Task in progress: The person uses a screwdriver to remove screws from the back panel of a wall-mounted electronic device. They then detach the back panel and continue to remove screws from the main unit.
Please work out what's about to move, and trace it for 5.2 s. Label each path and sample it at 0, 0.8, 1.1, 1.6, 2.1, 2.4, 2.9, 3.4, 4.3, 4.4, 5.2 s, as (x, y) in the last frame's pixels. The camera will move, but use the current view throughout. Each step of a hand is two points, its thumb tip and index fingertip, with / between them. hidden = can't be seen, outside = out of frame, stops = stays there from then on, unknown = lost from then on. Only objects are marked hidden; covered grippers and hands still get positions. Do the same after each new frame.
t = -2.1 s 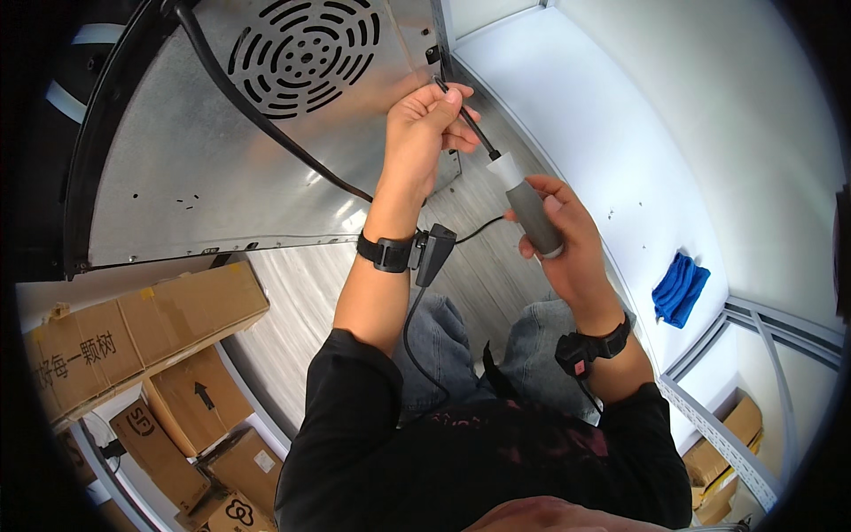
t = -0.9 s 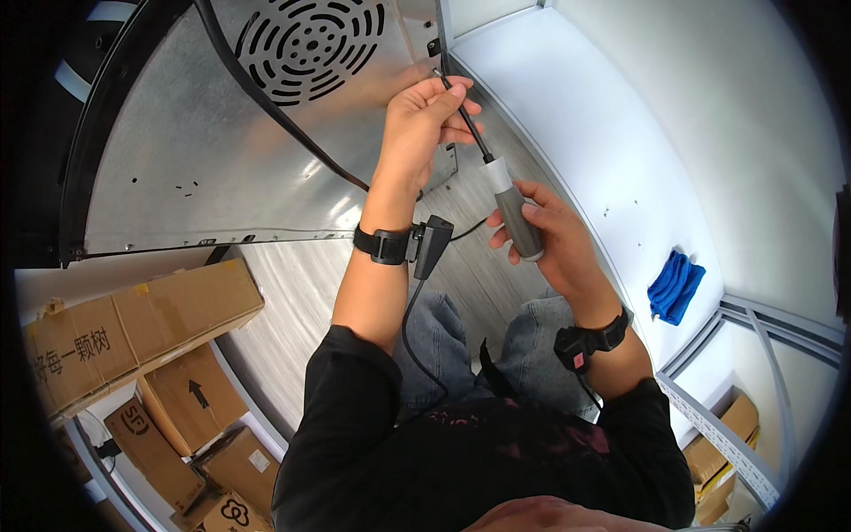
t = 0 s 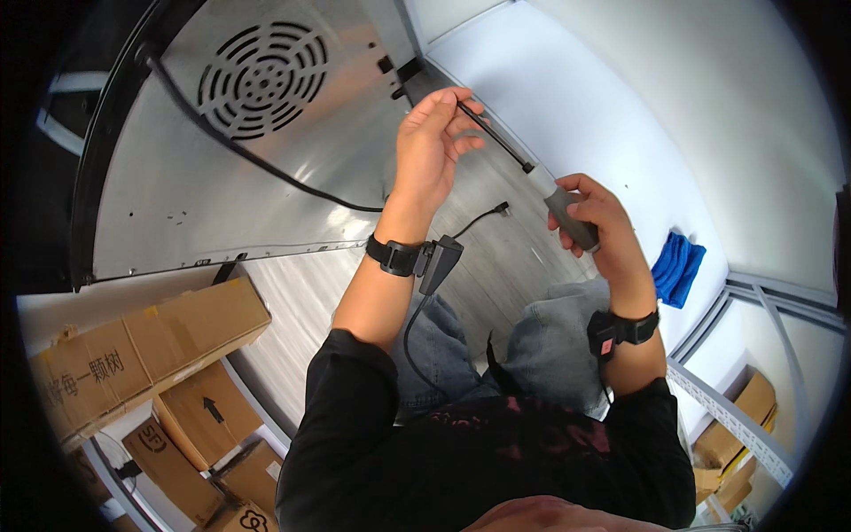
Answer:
gray-handled screwdriver: (544, 185) (638, 262) (637, 253) (644, 214) (567, 109) (426, 249) (243, 334) (230, 341) (227, 343) (224, 345) (212, 359)
small silver screw: (456, 100) (593, 204) (587, 199) (582, 198) hidden hidden hidden hidden hidden hidden hidden
small silver screw: hidden hidden hidden hidden hidden hidden hidden (155, 243) (155, 243) (153, 245) (140, 265)
left hand: (447, 94)/(468, 94) (591, 206)/(590, 205) (582, 199)/(583, 196) (570, 201)/(572, 194) (479, 168)/(486, 154) (302, 213)/(343, 180) (173, 259)/(186, 233) (164, 263)/(177, 238) (163, 262)/(177, 246) (164, 263)/(179, 253) (164, 257)/(183, 267)
right hand: (574, 204)/(554, 188) (646, 275)/(638, 269) (645, 266)/(637, 260) (656, 229)/(646, 221) (603, 142)/(563, 125) (465, 292)/(437, 254) (265, 378)/(256, 336) (254, 382)/(245, 351) (243, 394)/(235, 346) (244, 396)/(233, 350) (208, 415)/(204, 372)

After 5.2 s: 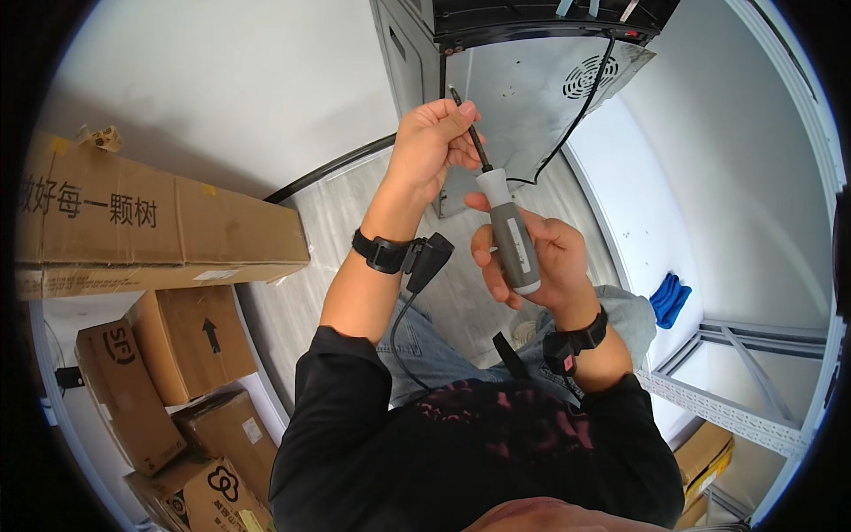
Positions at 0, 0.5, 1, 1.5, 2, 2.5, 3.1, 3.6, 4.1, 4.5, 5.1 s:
left hand: (468, 101)/(474, 120) (471, 103)/(469, 128) (471, 103)/(477, 125) (470, 102)/(473, 123) (474, 102)/(474, 122) (470, 99)/(474, 117) (470, 96)/(477, 114) (474, 100)/(480, 122) (473, 106)/(485, 116) (464, 103)/(479, 107) (456, 99)/(477, 96)
right hand: (529, 217)/(472, 201) (496, 234)/(490, 202) (515, 236)/(522, 202) (493, 245)/(519, 200) (516, 235)/(513, 197) (528, 225)/(510, 200) (532, 238)/(501, 206) (509, 240)/(502, 207) (520, 227)/(510, 199) (518, 223)/(507, 203) (496, 239)/(501, 205)

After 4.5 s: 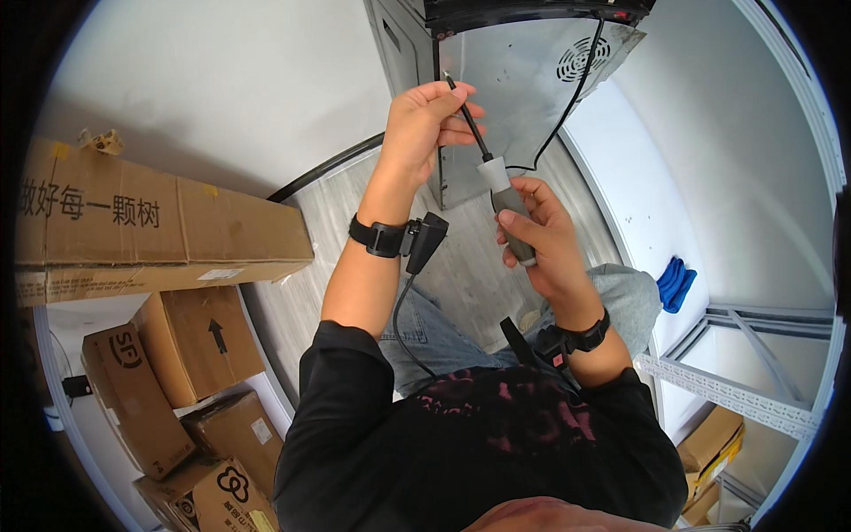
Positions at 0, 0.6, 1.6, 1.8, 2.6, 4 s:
gray-handled screwdriver: (495, 174) (494, 175) (499, 178) (502, 177) (499, 180) (485, 216)
left hand: (458, 88)/(473, 92) (450, 85)/(470, 82) (436, 76)/(464, 75) (436, 79)/(458, 72) (440, 92)/(460, 89) (408, 204)/(416, 202)
right hand: (518, 203)/(506, 185) (497, 220)/(500, 187) (503, 221)/(505, 189) (508, 219)/(509, 189) (510, 219)/(506, 192) (504, 228)/(493, 221)

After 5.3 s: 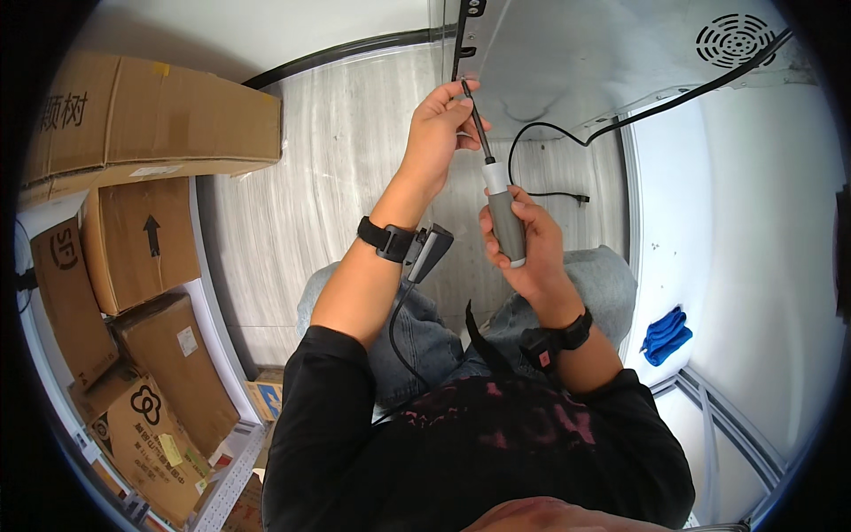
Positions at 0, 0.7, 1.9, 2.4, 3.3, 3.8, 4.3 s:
left hand: (466, 100)/(480, 88) (473, 93)/(477, 90) (466, 99)/(479, 87) (455, 89)/(479, 89) stops
right hand: (517, 201)/(495, 195) (495, 209)/(485, 188) (495, 203)/(492, 186) (483, 213)/(493, 190) (492, 215)/(493, 198) (493, 210)/(486, 193) (497, 208)/(486, 194)

